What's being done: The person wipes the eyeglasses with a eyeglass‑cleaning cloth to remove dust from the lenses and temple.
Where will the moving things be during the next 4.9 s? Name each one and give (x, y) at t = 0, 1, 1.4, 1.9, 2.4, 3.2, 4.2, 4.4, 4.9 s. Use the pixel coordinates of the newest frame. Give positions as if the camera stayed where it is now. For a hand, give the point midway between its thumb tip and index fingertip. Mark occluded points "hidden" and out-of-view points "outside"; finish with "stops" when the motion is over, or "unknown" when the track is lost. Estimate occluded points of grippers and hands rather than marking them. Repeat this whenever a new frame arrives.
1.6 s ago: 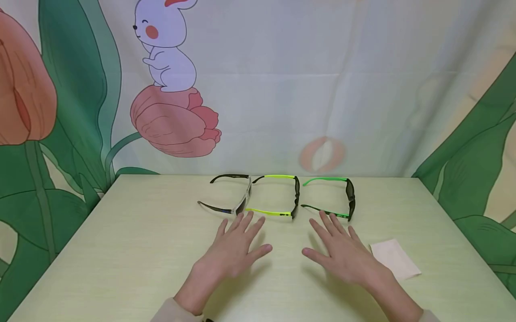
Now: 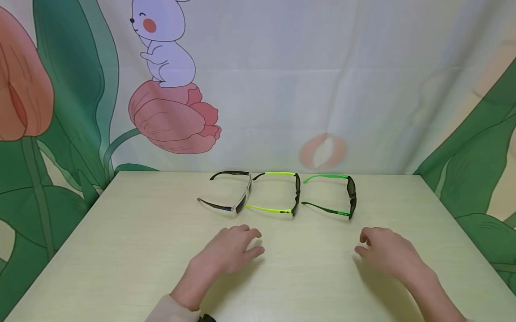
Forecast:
pale pink cleaning cloth: hidden (381, 257) (381, 257) (382, 257) (380, 256) (370, 252) (361, 242) stops
left hand: (255, 234) (252, 232) (251, 231) (250, 230) (249, 229) (235, 204) (228, 205) (228, 205) (235, 201)
right hand: (342, 238) (362, 242) (365, 242) (366, 243) (363, 244) (353, 237) (342, 228) stops

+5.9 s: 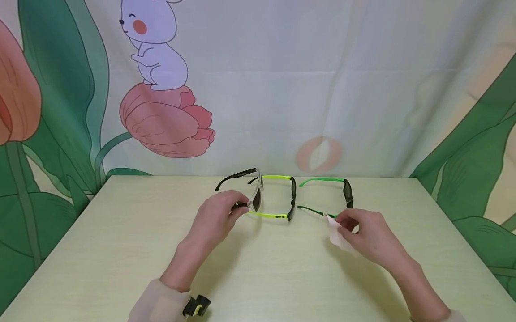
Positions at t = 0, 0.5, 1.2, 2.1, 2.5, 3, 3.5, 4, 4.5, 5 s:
clear-framed sunglasses with black temples: (256, 189) (271, 192) (287, 200) (293, 201) (295, 204) (289, 210) (288, 206) (286, 204) (292, 199) (288, 204)
pale pink cleaning cloth: (336, 233) (324, 229) (303, 229) (292, 227) (291, 225) (295, 219) (295, 214) (289, 213) (282, 212) (293, 209)
left hand: (244, 202) (255, 208) (268, 215) (274, 213) (272, 209) (269, 203) (265, 204) (263, 202) (266, 203) (266, 205)
right hand: (322, 220) (311, 217) (294, 220) (284, 217) (284, 216) (287, 211) (288, 209) (282, 209) (275, 211) (284, 205)

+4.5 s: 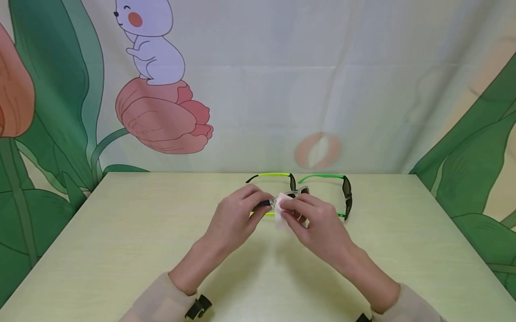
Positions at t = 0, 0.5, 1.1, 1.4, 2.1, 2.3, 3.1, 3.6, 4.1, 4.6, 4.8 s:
clear-framed sunglasses with black temples: (291, 196) (287, 201) (287, 202) (284, 203) (288, 203) (288, 206) (289, 208) (292, 202) stops
pale pink cleaning cloth: (281, 209) (292, 206) (292, 209) (287, 211) (288, 215) (293, 212) (294, 213) (289, 216) (298, 209) (306, 210) (306, 210)
right hand: (274, 208) (283, 202) (284, 202) (279, 204) (279, 208) (284, 206) (285, 207) (281, 209) (288, 201) (297, 197) (296, 199)

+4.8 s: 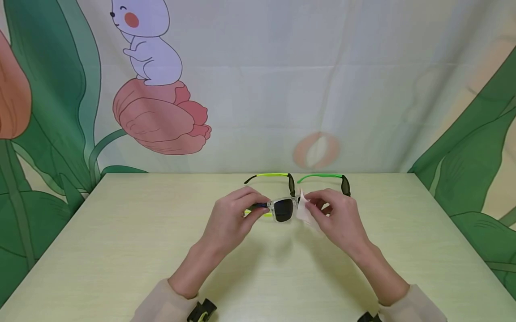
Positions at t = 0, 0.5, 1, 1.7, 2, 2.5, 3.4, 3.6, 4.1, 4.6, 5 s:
pale pink cleaning cloth: (305, 210) (309, 211) (312, 212) (308, 210) (312, 211) (315, 216) (309, 216) (313, 217) (315, 219) (310, 217) (307, 223)

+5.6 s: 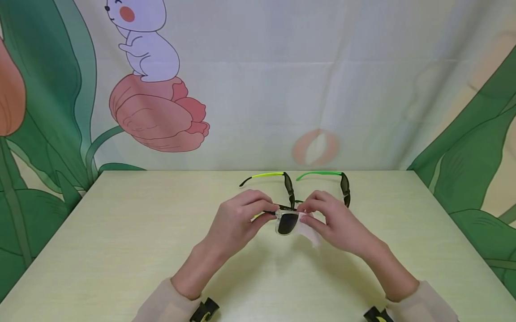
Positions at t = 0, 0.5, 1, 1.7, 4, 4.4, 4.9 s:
clear-framed sunglasses with black temples: (296, 217) (297, 218) (299, 214) (299, 212) (297, 207) (294, 206) (299, 210)
pale pink cleaning cloth: (307, 229) (309, 227) (307, 220) (306, 215) (300, 212) (295, 225) (289, 230)
left hand: (269, 209) (267, 209) (260, 198) (263, 200) (264, 206) (264, 207) (267, 212)
right hand: (289, 212) (291, 210) (293, 209) (296, 208) (292, 209) (284, 207) (276, 210)

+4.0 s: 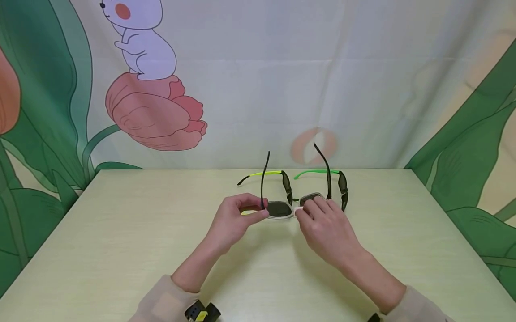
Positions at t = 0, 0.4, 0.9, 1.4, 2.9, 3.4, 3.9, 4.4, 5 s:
pale pink cleaning cloth: (298, 211) (293, 224) (287, 228) (277, 223) (278, 222) (278, 218) (279, 221) (279, 218) (279, 223)
right hand: (290, 208) (282, 205) (274, 208) (270, 215) (265, 217) (268, 211) (266, 216) (270, 212) (266, 217)

